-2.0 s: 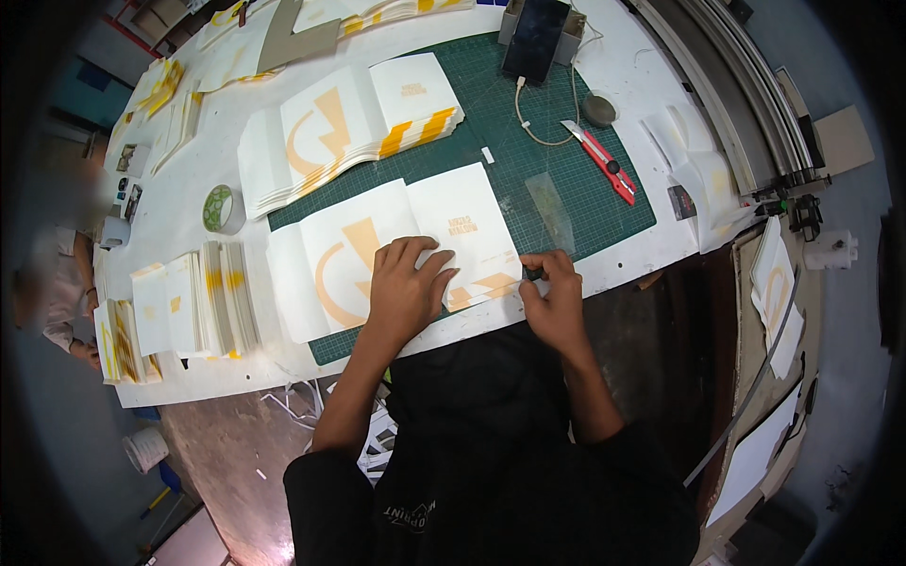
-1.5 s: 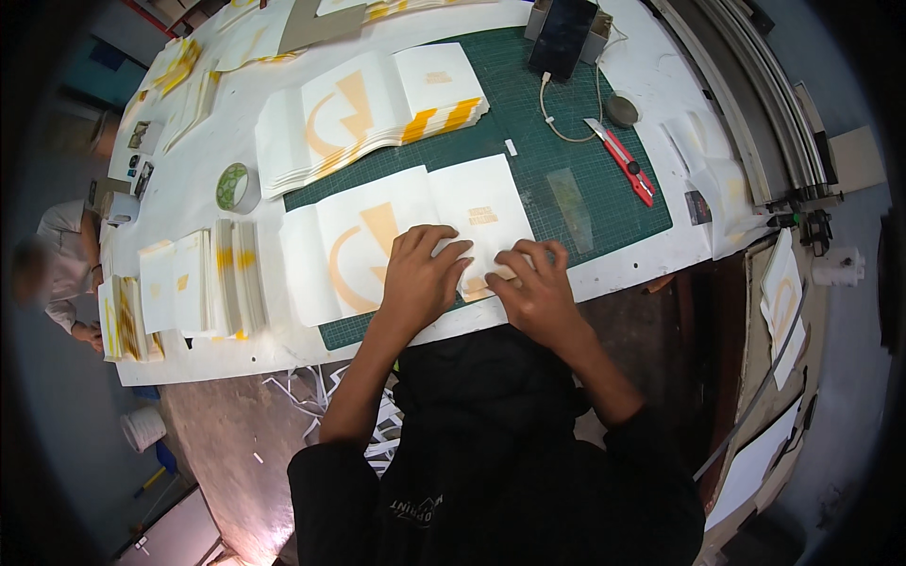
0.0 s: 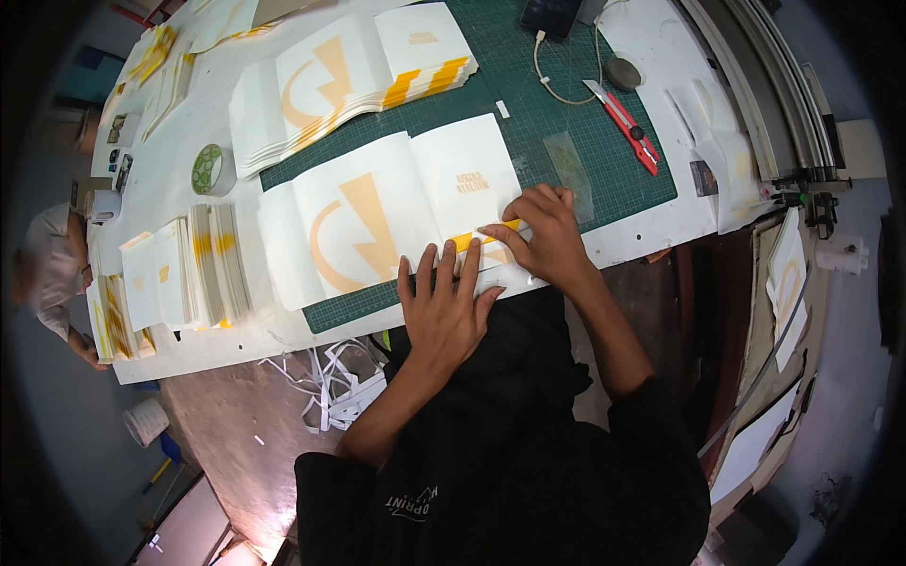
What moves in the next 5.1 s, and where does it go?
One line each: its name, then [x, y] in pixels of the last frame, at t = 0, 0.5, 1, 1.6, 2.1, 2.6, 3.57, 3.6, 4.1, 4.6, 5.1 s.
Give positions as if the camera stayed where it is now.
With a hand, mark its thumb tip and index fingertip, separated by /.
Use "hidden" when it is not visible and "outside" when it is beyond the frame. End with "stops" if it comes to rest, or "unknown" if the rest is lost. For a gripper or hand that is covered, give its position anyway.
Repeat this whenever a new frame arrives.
white printed sheet with orange logo: [394, 215] [395, 214] [396, 213] [392, 214] [392, 217] [393, 212] outside [284, 2] [351, 67] stops
clear plastic creasing strip: [568, 168] [568, 168] [569, 156] [548, 233] [483, 250] [572, 247] [597, 174] [598, 172] [578, 158] [571, 176] [571, 176]
left hand: [493, 287]/[470, 246] [484, 267]/[472, 242] [477, 231]/[455, 207] [479, 232]/[456, 199] [481, 235]/[458, 194] [496, 239]/[479, 208] outside outside [438, 79]/[427, 66] [449, 238]/[450, 219] [460, 256]/[454, 230]
right hand: [491, 233]/[509, 222] [510, 225]/[536, 211] [550, 171]/[589, 166] [536, 247]/[548, 230] [486, 279]/[481, 249] [564, 258]/[577, 243] [593, 182]/[604, 169] [593, 182]/[604, 169] [576, 166]/[587, 152] [534, 245]/[546, 226] [517, 243]/[522, 229]

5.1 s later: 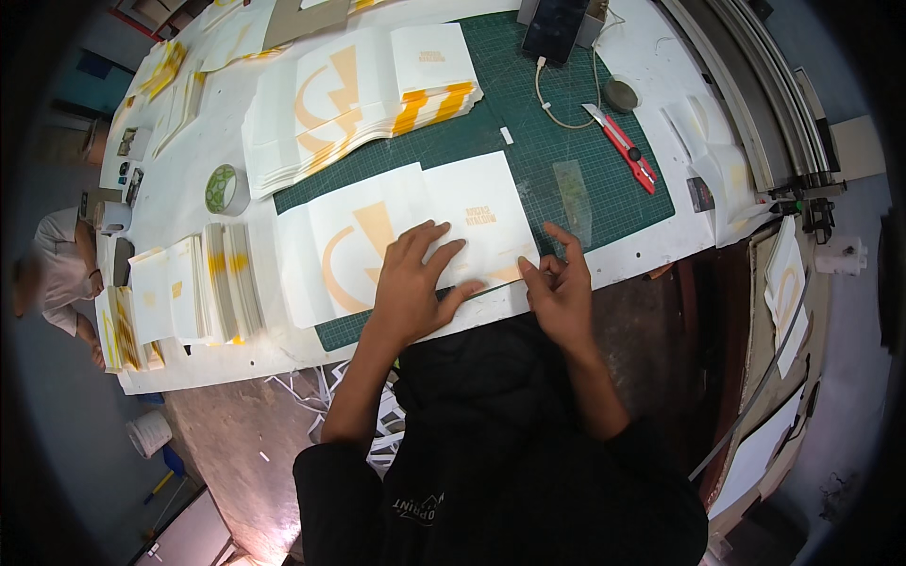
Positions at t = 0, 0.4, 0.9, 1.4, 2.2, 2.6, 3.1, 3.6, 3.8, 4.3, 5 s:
clear plastic creasing strip: [573, 200] [573, 200] [573, 200] [573, 200] [573, 200] [573, 200] [569, 180] [527, 260] [549, 255] [447, 294] [585, 177]
left hand: [468, 277]/[462, 252] [473, 291]/[464, 268] [483, 316]/[470, 279] [489, 316]/[472, 278] [497, 313]/[483, 275] [493, 307]/[483, 274] [487, 274]/[461, 250] [491, 273]/[461, 244] [482, 269]/[459, 244] [474, 263]/[458, 239] [498, 279]/[490, 267]
right hand: [522, 264]/[527, 250] [511, 281]/[511, 257] [488, 269]/[497, 265] [487, 266]/[500, 259] [498, 263]/[512, 255] [520, 255]/[538, 242] [556, 190]/[590, 190] [526, 271]/[542, 248] [544, 269]/[556, 252] [459, 319]/[451, 296] [585, 180]/[595, 168]

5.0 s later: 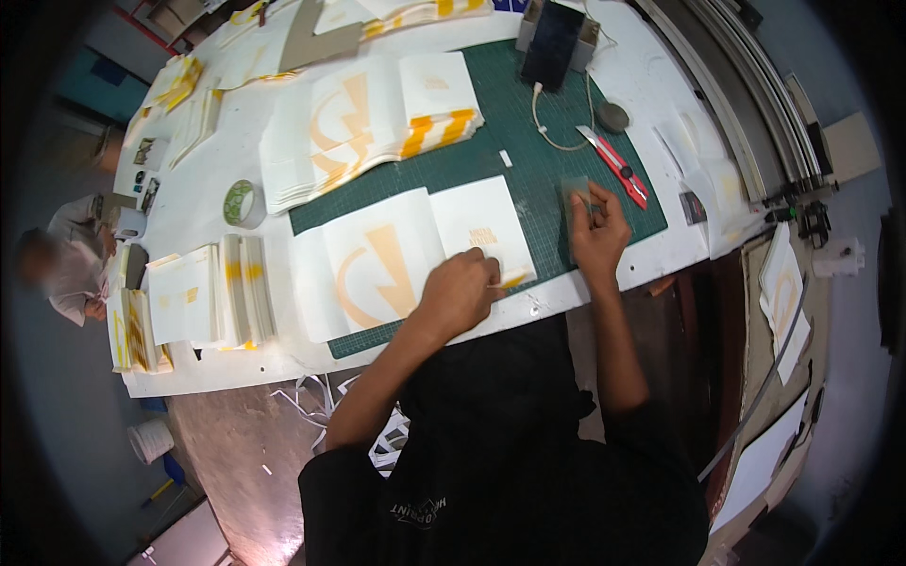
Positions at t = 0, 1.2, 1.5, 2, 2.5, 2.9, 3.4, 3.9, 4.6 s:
white printed sheet with orange logo: [411, 258] [374, 119] hidden hidden hidden hidden hidden hidden hidden
thick stack of white and yellow printed sheets: [372, 137] [370, 130] [381, 150] [392, 227] [392, 251] [399, 296] [382, 225] [422, 206] [398, 242]
clear plastic creasing strip: [576, 195] [572, 199] [577, 193] [558, 199] stops
left hand: [497, 293]/[489, 283] [441, 150]/[432, 130] [439, 207]/[437, 195] [416, 340]/[409, 312] [379, 306]/[357, 301] [411, 352]/[378, 332] [327, 295]/[344, 270] [314, 246]/[313, 207] [323, 269]/[286, 242]
right hand: [577, 199]/[587, 187] [560, 210]/[572, 194] [572, 188]/[591, 177] [443, 201]/[464, 191] [444, 259]/[471, 239] [460, 328]/[477, 305] [470, 222]/[509, 99] [522, 211]/[531, 176] [493, 245]/[498, 203]

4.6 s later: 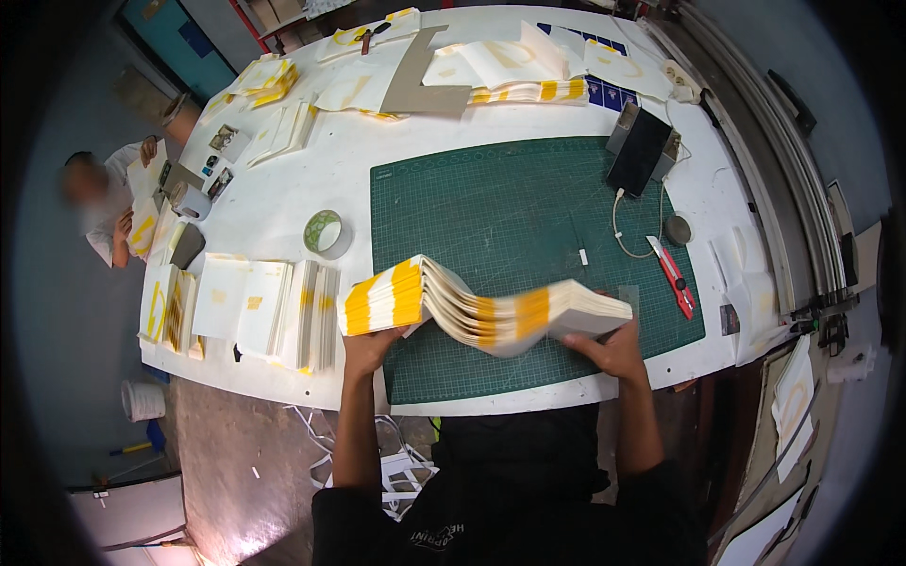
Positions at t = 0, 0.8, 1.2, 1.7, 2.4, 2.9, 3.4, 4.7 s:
thick stack of white and yellow printed sheets: [484, 314] [505, 334] [515, 308] [511, 337] [503, 346] [482, 167] [478, 172] [467, 171]
left hand: [401, 318]/[371, 282] [396, 346]/[369, 320] [407, 342]/[383, 324] [403, 360]/[387, 339] [420, 358]/[399, 335] [413, 173]/[401, 179] stops
right hand: [566, 335]/[577, 299] [588, 326]/[597, 304] [594, 325]/[606, 305] [596, 339]/[604, 320] [580, 346]/[586, 330] [550, 170]/[564, 168] [553, 174]/[571, 176] [554, 183]/[563, 164]

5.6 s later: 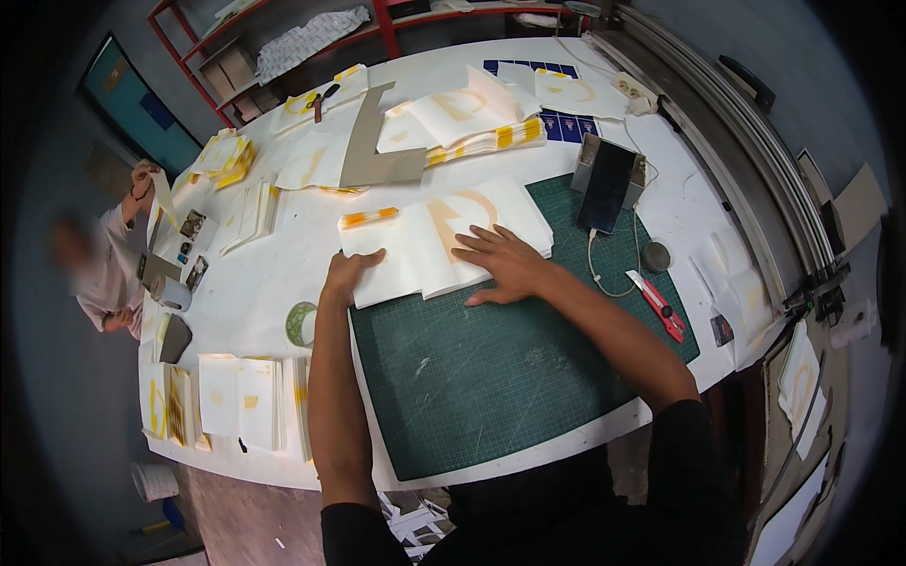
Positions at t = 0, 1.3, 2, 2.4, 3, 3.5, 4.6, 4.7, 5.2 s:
thinner stack of white and yellow printed sheets: hidden hidden hidden hidden hidden [473, 368] [505, 420] [509, 421] [491, 398]
left hand: [385, 252]/[371, 259] [460, 280]/[451, 255] [458, 282]/[451, 256] [448, 272]/[446, 253] [448, 288]/[442, 252] [457, 425]/[466, 385] [402, 407]/[393, 407] [400, 420]/[390, 421] [379, 406]/[371, 402]
right hand: [469, 305]/[458, 251] [523, 271]/[519, 239] [522, 313]/[526, 275] [480, 296]/[483, 292] [490, 241]/[489, 242] [542, 384]/[545, 366] [600, 399]/[597, 378] [609, 395]/[606, 374] [606, 372]/[606, 350]

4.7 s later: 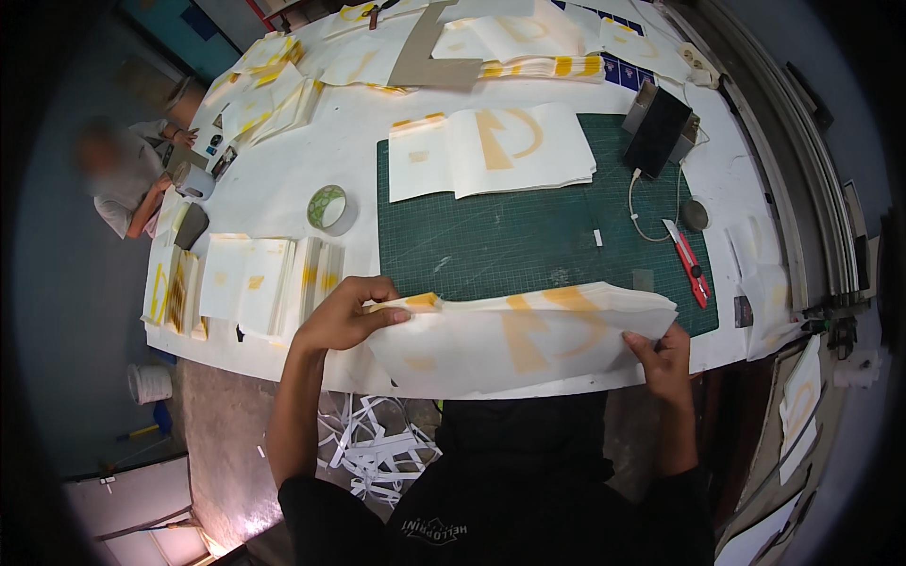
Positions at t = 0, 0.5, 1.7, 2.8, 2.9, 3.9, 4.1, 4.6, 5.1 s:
thinner stack of white and yellow printed sheets: [521, 337] [509, 304] [501, 318] [495, 331] [496, 327] [500, 308] [501, 307] [501, 307] [512, 295]
left hand: [407, 315]/[396, 316] [388, 291]/[381, 286] [389, 341]/[372, 329] [404, 353]/[380, 335] [400, 351]/[376, 328] [531, 343]/[516, 280] [533, 343]/[517, 282] unknown
right hand: [627, 335]/[627, 313] [629, 307]/[633, 286] [597, 318]/[605, 301] [584, 322]/[586, 306] [595, 319]/[595, 304] [574, 310]/[579, 303] [587, 316]/[590, 306] [587, 323]/[601, 320] [602, 301]/[618, 297]

